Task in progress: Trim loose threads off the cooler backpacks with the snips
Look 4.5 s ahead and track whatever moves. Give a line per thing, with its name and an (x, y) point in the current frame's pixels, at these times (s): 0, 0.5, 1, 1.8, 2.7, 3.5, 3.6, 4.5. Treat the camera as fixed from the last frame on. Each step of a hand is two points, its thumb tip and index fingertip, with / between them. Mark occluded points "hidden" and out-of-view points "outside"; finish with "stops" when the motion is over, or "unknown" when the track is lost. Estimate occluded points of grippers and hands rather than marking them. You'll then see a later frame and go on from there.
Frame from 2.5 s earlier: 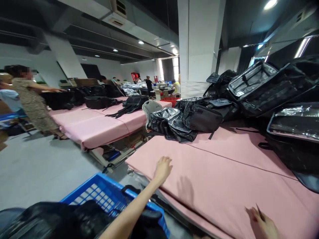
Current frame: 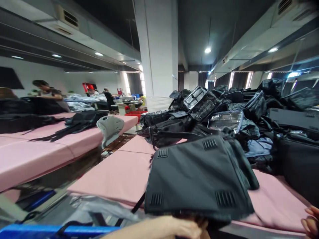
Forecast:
black camouflage cooler backpack: hidden (213, 210) (185, 171) (193, 189) (198, 183) (197, 175) (197, 175) (198, 189)
small black thread snips: hidden hidden (210, 149) (240, 183) (196, 236) (207, 189) (207, 187) (247, 188)

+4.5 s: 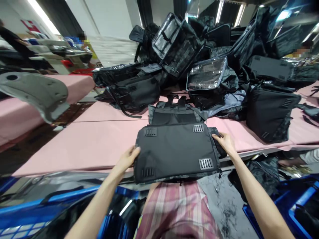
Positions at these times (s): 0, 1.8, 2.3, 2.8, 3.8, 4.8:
black camouflage cooler backpack: (175, 146) (164, 178) (162, 176) (161, 171) (164, 171) (165, 170)
small black thread snips: (220, 136) outside (210, 181) (210, 165) (203, 199) (209, 181)
right hand: (217, 138)/(218, 137) (299, 123)/(286, 118) (200, 172)/(186, 174) (201, 169)/(200, 154) (205, 193)/(199, 185) (210, 183)/(207, 177)

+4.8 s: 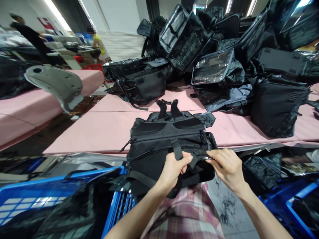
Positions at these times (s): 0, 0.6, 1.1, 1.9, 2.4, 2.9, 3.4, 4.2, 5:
small black thread snips: (208, 158) (211, 160) (210, 155) (201, 155) (204, 155) (197, 156) (191, 156) (196, 149) (220, 143)
left hand: (193, 156)/(192, 159) (195, 159)/(193, 162) (199, 175)/(199, 178) (185, 159)/(184, 160) (185, 165)/(187, 165) (181, 162)/(183, 164) (160, 157)/(159, 154) (139, 153)/(137, 150) (157, 153)/(156, 143)
right hand: (210, 159)/(207, 154) (210, 162)/(208, 158) (204, 163)/(202, 158) (200, 157)/(199, 150) (198, 160)/(197, 154) (191, 159)/(192, 149) (187, 158)/(187, 154) (193, 150)/(196, 143) (218, 145)/(216, 143)

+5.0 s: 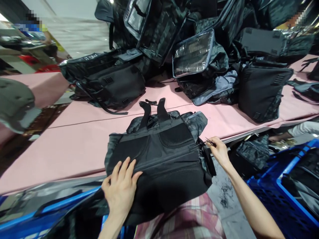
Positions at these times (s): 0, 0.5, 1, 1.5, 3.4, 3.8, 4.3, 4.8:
black camouflage cooler backpack: (159, 166) (166, 160) (165, 122) (188, 124) (128, 151) (128, 155) (135, 167) (116, 184)
small black thread snips: (211, 142) (223, 135) (175, 109) (284, 116) (157, 174) (165, 166) (135, 163) (89, 158)
left hand: (139, 170)/(136, 158) (132, 166)/(129, 155) (136, 142)/(121, 129) (194, 94)/(184, 100) outside/(15, 177) (27, 173)/(29, 161) (47, 184)/(56, 183) outside
right hand: (210, 144)/(208, 142) (214, 130)/(213, 132) (180, 92)/(173, 94) (251, 113)/(262, 92) (156, 167)/(152, 164) (162, 164)/(157, 162) (131, 161)/(129, 161) (84, 165)/(92, 157)

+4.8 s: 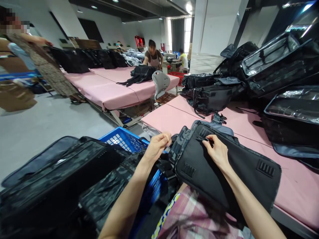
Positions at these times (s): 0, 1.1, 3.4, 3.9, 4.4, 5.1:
black camouflage cooler backpack: (224, 169) (219, 167) (200, 153) (218, 160) (240, 162) (223, 166)
small black thread snips: (205, 139) hidden (289, 194) (301, 179) outside (241, 187)
left hand: (167, 135)/(166, 139) (161, 137)/(162, 142) (176, 130)/(176, 134) unknown
right hand: (203, 141)/(205, 139) (171, 141)/(174, 144) (282, 185)/(278, 181) (291, 166)/(282, 167) outside (233, 171)/(224, 162)

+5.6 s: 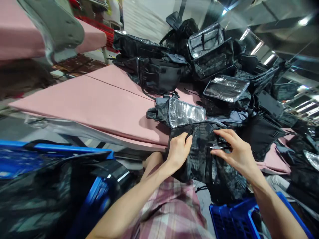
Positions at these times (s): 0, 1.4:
black camouflage cooler backpack: (202, 151) (218, 154)
left hand: (190, 137)/(190, 144) (219, 143)/(216, 146)
right hand: (214, 148)/(214, 134) (240, 158)/(243, 165)

